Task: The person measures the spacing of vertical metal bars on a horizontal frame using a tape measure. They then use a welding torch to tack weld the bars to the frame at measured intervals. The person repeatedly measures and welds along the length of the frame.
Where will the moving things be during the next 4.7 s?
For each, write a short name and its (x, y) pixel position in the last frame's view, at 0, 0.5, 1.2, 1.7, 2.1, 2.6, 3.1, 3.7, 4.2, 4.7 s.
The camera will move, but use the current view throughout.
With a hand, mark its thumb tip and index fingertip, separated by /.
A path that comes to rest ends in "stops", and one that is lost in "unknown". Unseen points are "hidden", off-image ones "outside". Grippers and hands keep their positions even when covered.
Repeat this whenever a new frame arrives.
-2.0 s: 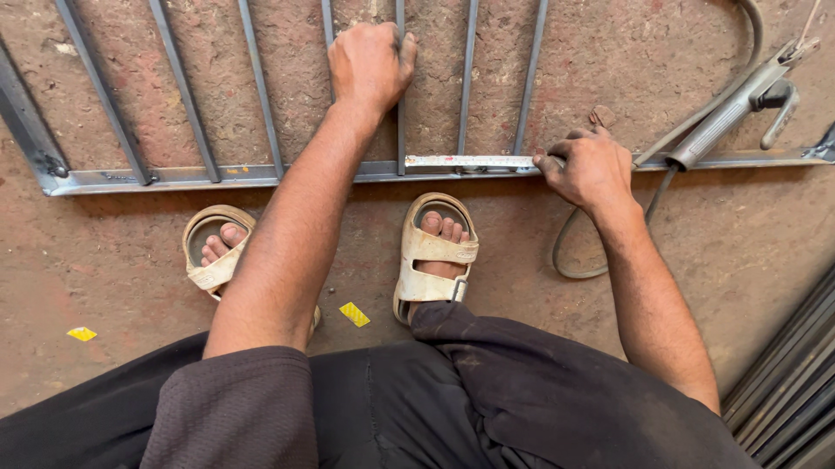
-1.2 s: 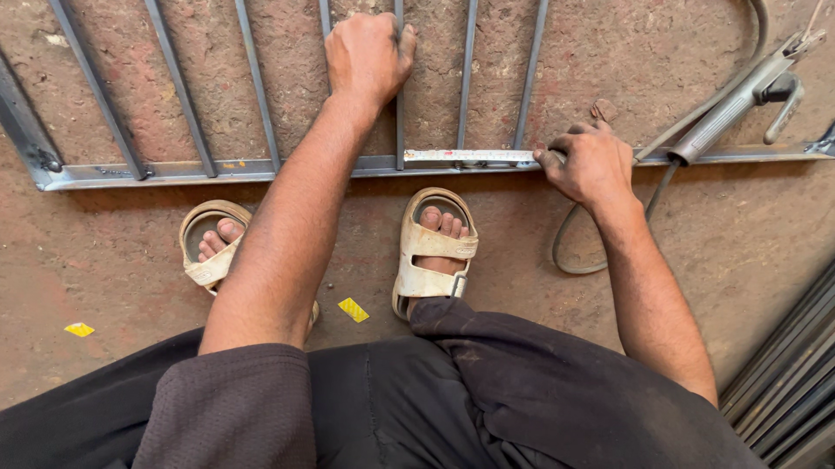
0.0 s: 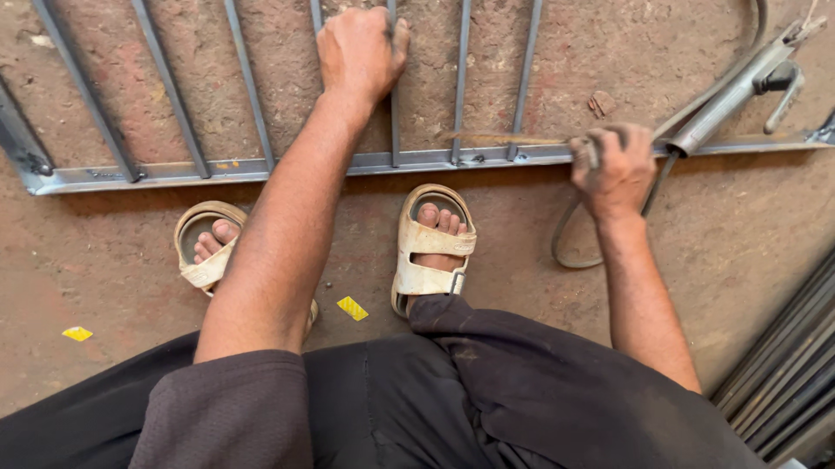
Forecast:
small blue and white tape measure: (591, 154) (615, 152) (628, 174) (535, 267) stops
welding electrode holder with cable: (735, 94) (735, 94) (735, 94) (735, 94) (733, 101) (792, 240) (690, 250) (674, 245) (697, 245) (681, 244)
left hand: (406, 21)/(382, 32) (409, 23)/(385, 36) (405, 21)/(380, 35) (401, 23)/(378, 35) (394, 25)/(374, 38) (394, 43)/(376, 31) (391, 38)/(378, 28) (398, 49)/(388, 46) (405, 40)/(390, 36) (395, 43)/(383, 30)
right hand: (575, 141)/(593, 140) (589, 145)/(607, 140) (596, 164)/(611, 160) (739, 169)/(746, 169) (796, 93)/(766, 84) (780, 285)/(817, 230) (669, 309)/(708, 224) (656, 308)/(681, 224) (674, 306)/(715, 222) (662, 307)/(699, 220)

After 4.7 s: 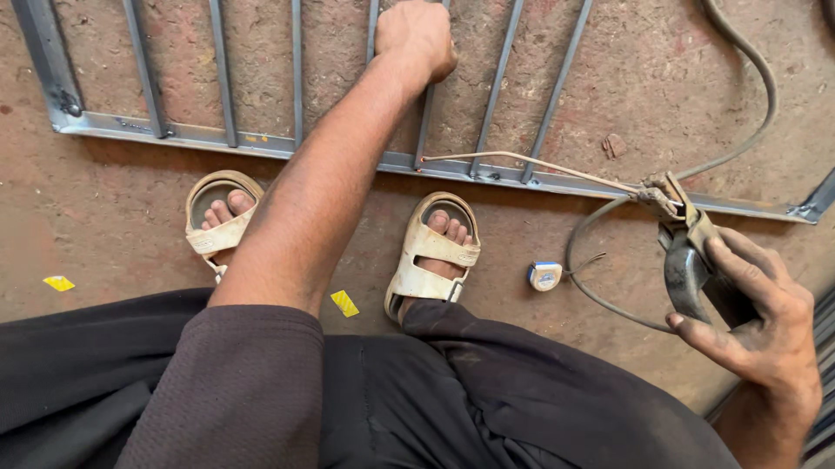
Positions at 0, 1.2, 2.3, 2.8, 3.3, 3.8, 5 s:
small blue and white tape measure: (545, 275) (545, 275) (545, 275) (545, 275) (546, 273) (575, 183) (585, 175)
welding electrode holder with cable: (698, 261) (690, 251) (822, 252) (747, 120) stops
left hand: (440, 51)/(430, 38) (440, 53)/(428, 40) (438, 50)/(419, 34) (446, 46)/(426, 41) (458, 19)/(416, 29) (558, 155)/(539, 197) (397, 14)/(384, 7)
right hand: (673, 321)/(714, 241) (671, 321)/(706, 238) outside (767, 156)/(767, 147) (524, 285)/(534, 264) (571, 173)/(579, 159) (568, 171)/(578, 167)

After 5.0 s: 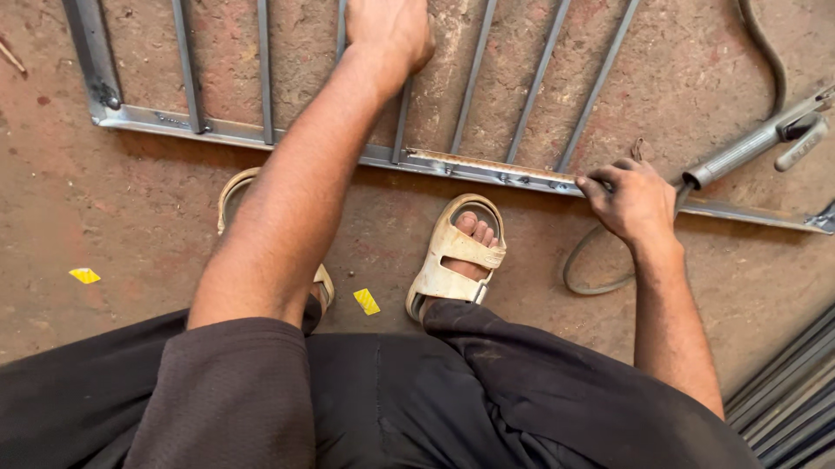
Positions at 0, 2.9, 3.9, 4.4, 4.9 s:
small blue and white tape measure: (601, 189) (582, 194) hidden hidden (498, 303)
welding electrode holder with cable: (757, 141) (757, 141) (757, 141) (790, 134) (821, 332)
left hand: (421, 22)/(409, 14) (431, 27)/(408, 23) outside outside outside
right hand: (580, 183)/(590, 179) (567, 186)/(577, 184) (808, 125)/(783, 128) outside/(826, 80) (781, 273)/(822, 247)

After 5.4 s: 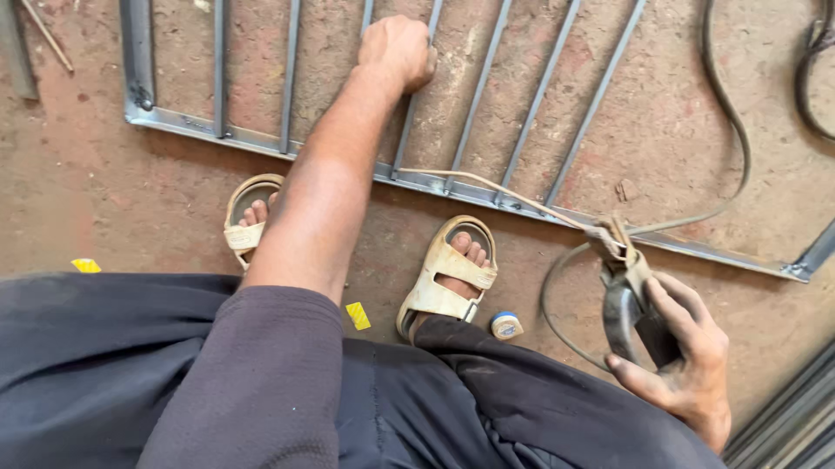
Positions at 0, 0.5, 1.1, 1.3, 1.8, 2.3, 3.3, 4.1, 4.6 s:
welding electrode holder with cable: (635, 297) (618, 274) (616, 266) (615, 266) (615, 267) (620, 268) (622, 274) (613, 265) (614, 270)
left hand: (429, 51)/(414, 50) (429, 54)/(413, 53) (416, 63)/(412, 61) (415, 65)/(414, 60) (418, 66)/(414, 61) (423, 64)/(416, 55) (427, 71)/(417, 71) (428, 59)/(413, 58) (421, 72)/(415, 61)
right hand: (619, 358)/(658, 279) (605, 340)/(638, 265) (606, 338)/(632, 261) (606, 336)/(633, 260) (605, 335)/(633, 258) (609, 334)/(642, 259) (607, 340)/(635, 263) (602, 334)/(630, 260) (603, 337)/(628, 261)

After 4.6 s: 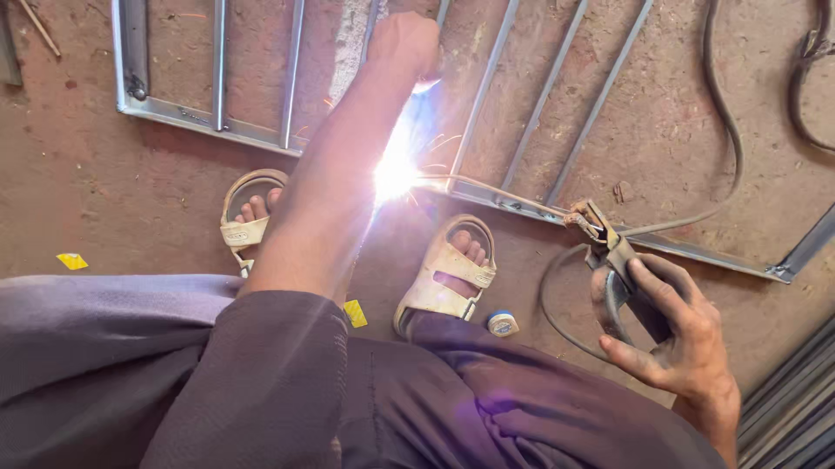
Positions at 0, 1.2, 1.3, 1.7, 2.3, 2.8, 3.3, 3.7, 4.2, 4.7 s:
small blue and white tape measure: (502, 324) (502, 324) (502, 324) (502, 324) (502, 324) (508, 302) outside (724, 72) (655, 112) (587, 155)
welding electrode holder with cable: (622, 274) (672, 282) (748, 280) (713, 219) (716, 208) stops
left hand: (422, 65)/(416, 54) (427, 64)/(416, 54) (428, 57)/(415, 52) (422, 46)/(394, 42) (379, 6)/outside outside outside/(723, 74) outside/(701, 84) (668, 74)/(649, 70) outside
right hand: (605, 339)/(633, 263) (644, 327)/(693, 261) (694, 315)/(753, 273) (743, 210)/(750, 206) (508, 312)/(535, 284) (489, 309)/(510, 280) (806, 187)/outside (686, 117)/outside (642, 135)/(762, 6) (567, 149)/(573, 141)

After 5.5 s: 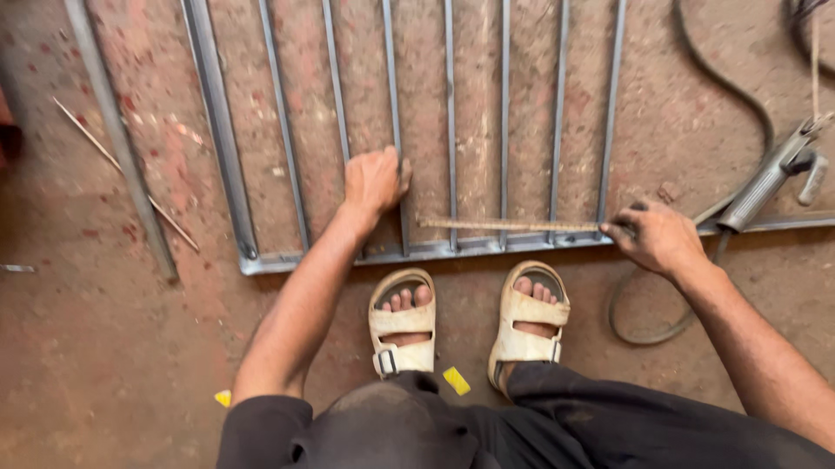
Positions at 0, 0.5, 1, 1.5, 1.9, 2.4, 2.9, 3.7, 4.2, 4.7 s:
small blue and white tape measure: (625, 231) (624, 227) (625, 230) (631, 229) (634, 227) (643, 234) (646, 232) (627, 235) (615, 237) (607, 243)
thin square steel bar: (395, 124) (402, 64) (405, 64) (356, 61) (358, 53) (381, 54) (379, 60) (396, 175) (407, 187) (404, 192)
left hand: (408, 161)/(390, 166) (411, 158)/(397, 167) (414, 166)/(401, 177) (362, 155)/(363, 156) (362, 149)/(363, 149) (383, 148)/(381, 147) (383, 152)/(383, 153) (402, 151)/(386, 156) (411, 142)/(391, 157) (409, 139)/(396, 151)
right hand: (607, 230)/(615, 225) (608, 227)/(617, 222) (607, 231)/(615, 226) (613, 227)/(622, 223) (614, 227)/(623, 223) (622, 230)/(631, 226) (626, 229)/(635, 225) (608, 235)/(615, 231) (595, 238)/(605, 233) (587, 243)/(597, 238)

